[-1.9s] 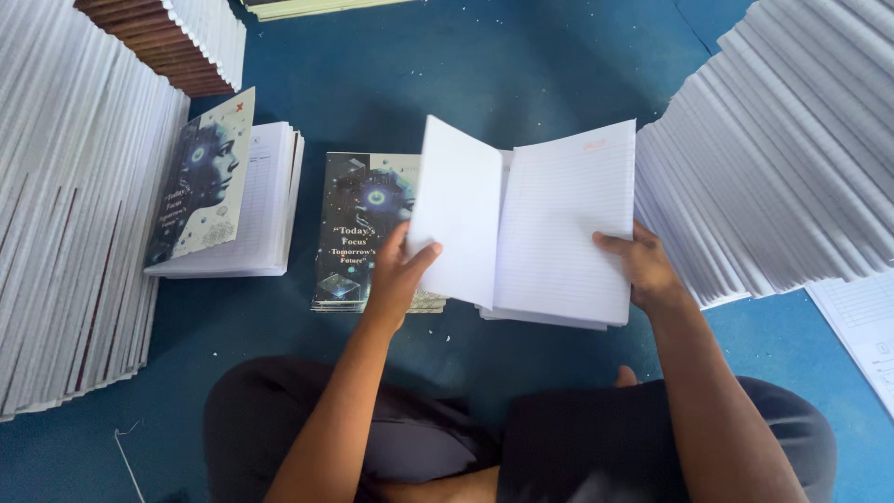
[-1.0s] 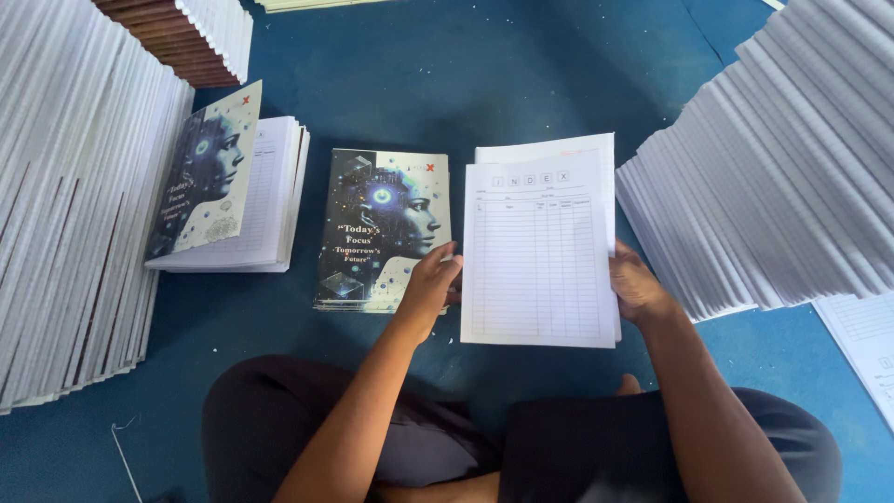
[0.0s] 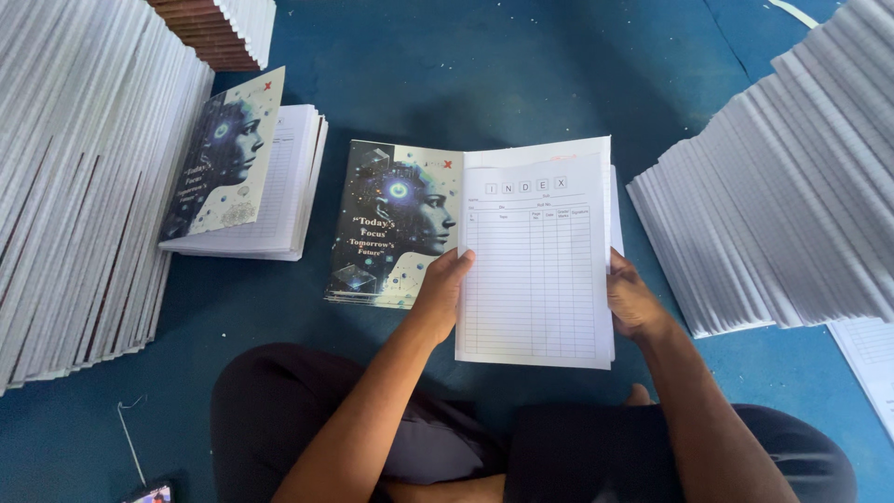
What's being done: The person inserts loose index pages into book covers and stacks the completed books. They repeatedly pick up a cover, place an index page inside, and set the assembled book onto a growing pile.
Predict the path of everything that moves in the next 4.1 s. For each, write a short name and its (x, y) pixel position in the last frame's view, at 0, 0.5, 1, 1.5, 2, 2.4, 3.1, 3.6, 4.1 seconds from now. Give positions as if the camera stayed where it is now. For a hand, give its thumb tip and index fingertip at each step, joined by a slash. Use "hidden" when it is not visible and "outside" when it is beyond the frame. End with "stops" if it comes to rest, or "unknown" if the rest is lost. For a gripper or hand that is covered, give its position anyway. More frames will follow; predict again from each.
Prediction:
ruled page bundle with index sheet: (535, 254) (530, 259) (527, 260) (525, 261) (527, 261) (525, 262) (519, 266) (522, 260) (565, 237)
left hand: (473, 252)/(488, 251) (471, 250)/(486, 250) (467, 244)/(482, 243) (463, 243)/(479, 241) (470, 250)/(485, 250) (474, 257)/(484, 254) (464, 247)/(489, 246) (472, 250)/(481, 245) (448, 261)/(437, 235)
right hand: (573, 266)/(577, 244) (568, 276)/(572, 243) (563, 280)/(566, 253) (564, 289)/(567, 257) (566, 271)/(569, 247) (572, 261)/(570, 253) (588, 240)/(563, 257) (556, 278)/(562, 262) (595, 260)/(607, 241)

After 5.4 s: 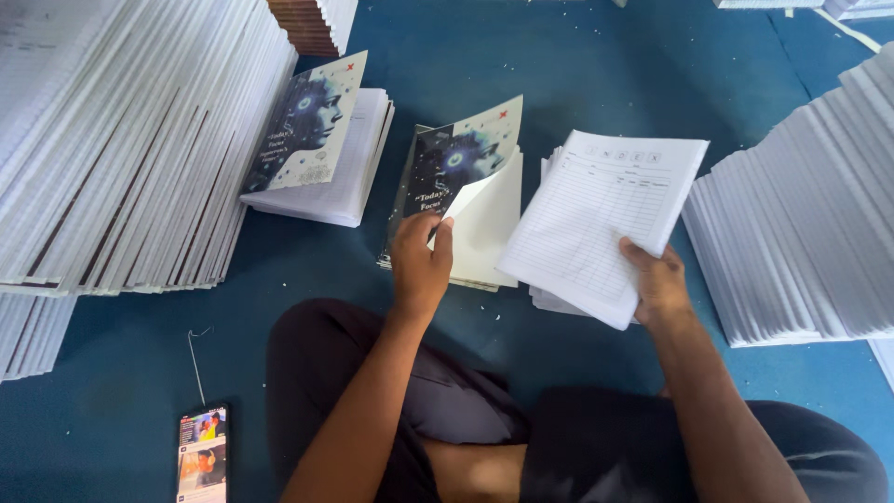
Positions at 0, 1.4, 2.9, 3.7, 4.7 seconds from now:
ruled page bundle with index sheet: (603, 226) (575, 182) hidden hidden hidden
printed robot-face book cover: (458, 189) (491, 228) (513, 236) (515, 236) (521, 237)
left hand: (448, 222)/(443, 221) (426, 216)/(437, 202) (434, 216)/(442, 204) (434, 218)/(442, 206) (467, 236)/(471, 223)
right hand: (622, 244)/(631, 230) (557, 248)/(552, 231) (565, 264)/(572, 251) (563, 261)/(561, 252) (563, 271)/(560, 253)

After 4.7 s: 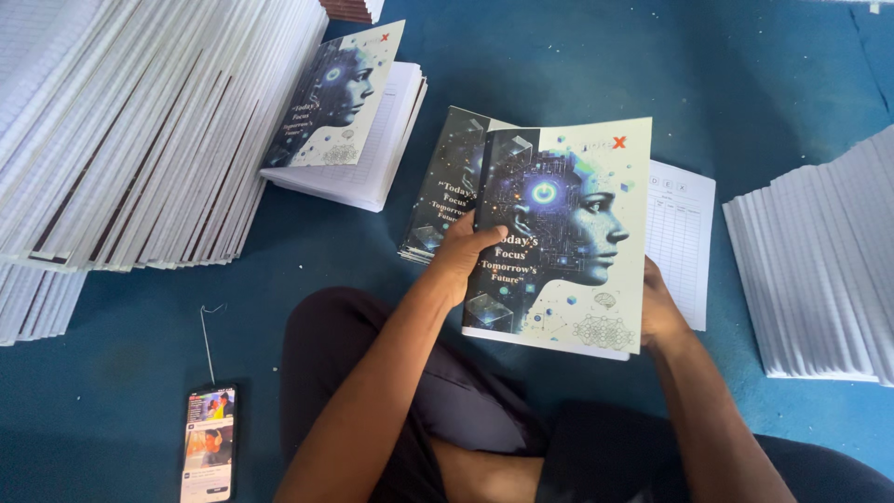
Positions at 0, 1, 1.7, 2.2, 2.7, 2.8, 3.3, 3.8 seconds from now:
printed robot-face book cover: (562, 235) (559, 246) (506, 161) (376, 86) (346, 98) (346, 109) stops
left hand: (506, 230)/(510, 215) (474, 213)/(473, 202) (339, 197)/(335, 169) (330, 182)/(329, 179) (327, 198)/(325, 176) (324, 189)/(326, 176) (319, 168)/(325, 182) (322, 167)/(326, 182)
right hand: (600, 274)/(598, 254) (602, 265)/(600, 241) (539, 185)/(532, 168) (400, 99)/(401, 88) (363, 101)/(363, 94) (365, 112)/(363, 103) (363, 114)/(364, 110) (361, 120)/(397, 108)

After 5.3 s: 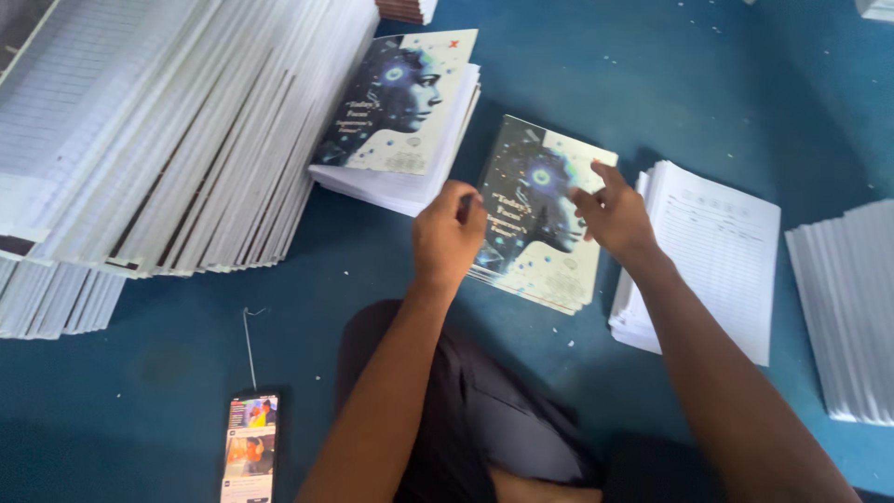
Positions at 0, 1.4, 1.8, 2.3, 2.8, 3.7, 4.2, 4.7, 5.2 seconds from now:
folded white index sheet: (707, 263) (719, 250) (710, 243) (698, 244) (680, 245) (700, 258) (712, 264) (720, 267) (732, 270)
left hand: (479, 198)/(473, 192) (621, 325)/(640, 283) (619, 268)/(608, 255) (602, 253)/(603, 246) (557, 254)/(557, 247) (570, 259)/(565, 251) (578, 262)/(574, 253) (581, 263)/(577, 254) (590, 267)/(589, 252)
right hand: (571, 191)/(594, 164) (706, 322)/(743, 311) (672, 296)/(693, 264) (699, 291)/(720, 262) (667, 309)/(690, 285) outside outside outside outside

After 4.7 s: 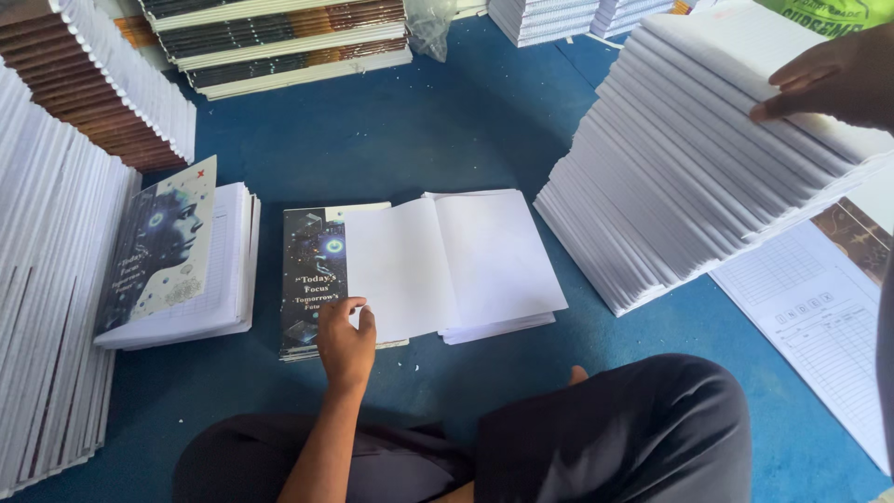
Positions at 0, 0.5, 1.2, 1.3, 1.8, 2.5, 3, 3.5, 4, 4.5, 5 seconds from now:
folded white index sheet: (447, 265) (447, 266) (456, 266) (456, 266) (456, 266) (456, 266) (456, 266) (405, 260) (412, 266) (398, 258) (432, 240)
bundle of ruled pages: (775, 63) (774, 53) (822, 78) (823, 76) (813, 96) (584, 139) (482, 200) (496, 214) (491, 226) (475, 230) (484, 231)
left hand: (367, 309)/(362, 303) (374, 309)/(368, 297) (628, 184)/(624, 182) (649, 142)/(647, 156) (682, 143)/(682, 137) (533, 179)/(520, 150) (437, 226)/(437, 201) (370, 296)/(327, 288) (348, 320)/(326, 297) (367, 285)/(364, 271) (395, 260)/(419, 263)
right hand: (754, 115)/(777, 83) (763, 108)/(787, 75) (711, 141)/(730, 120) (701, 138)/(716, 126) (687, 199)/(704, 158) (620, 162)/(671, 122) (531, 220)/(530, 206) (531, 242)/(537, 226) (530, 253)/(536, 239) (518, 255)/(526, 241) (510, 258)/(520, 244)

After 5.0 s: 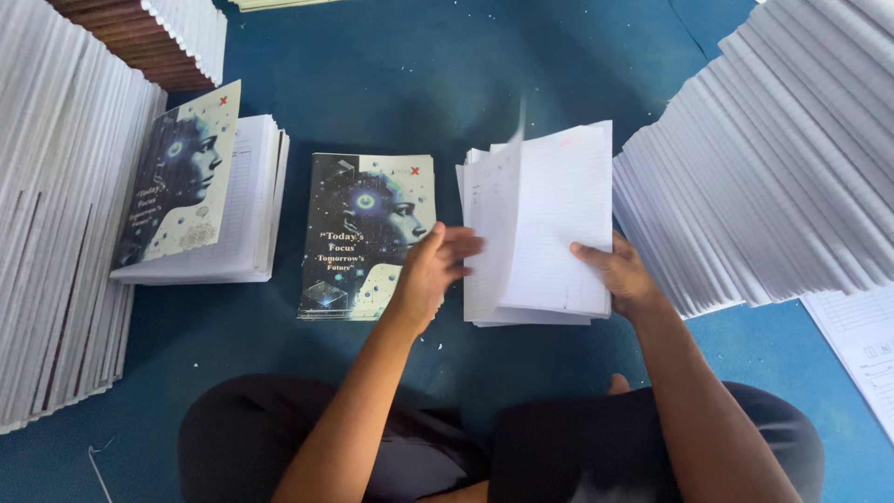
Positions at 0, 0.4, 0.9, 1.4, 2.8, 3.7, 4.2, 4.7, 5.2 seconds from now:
folded white index sheet: (494, 224) (531, 229) (509, 234) (504, 239) (490, 239) (498, 258) (486, 249) (489, 252) (476, 247)
bundle of ruled pages: (559, 221) (556, 213) (548, 208) (515, 228) (504, 235) (513, 259) (505, 250) (507, 252) (496, 246)
left hand: (442, 235)/(468, 240) (464, 271)/(459, 245) (438, 242)/(449, 228) (453, 253)/(447, 222) (443, 245)/(429, 211) (464, 257)/(471, 243) (456, 253)/(461, 239) stops
right hand: (572, 246)/(582, 230) (577, 239)/(572, 230) (560, 241)/(556, 235) (546, 261)/(547, 235) (542, 265)/(543, 243) (579, 163)/(563, 175) (551, 182)/(547, 183) (529, 242)/(536, 224) (540, 226)/(530, 229)

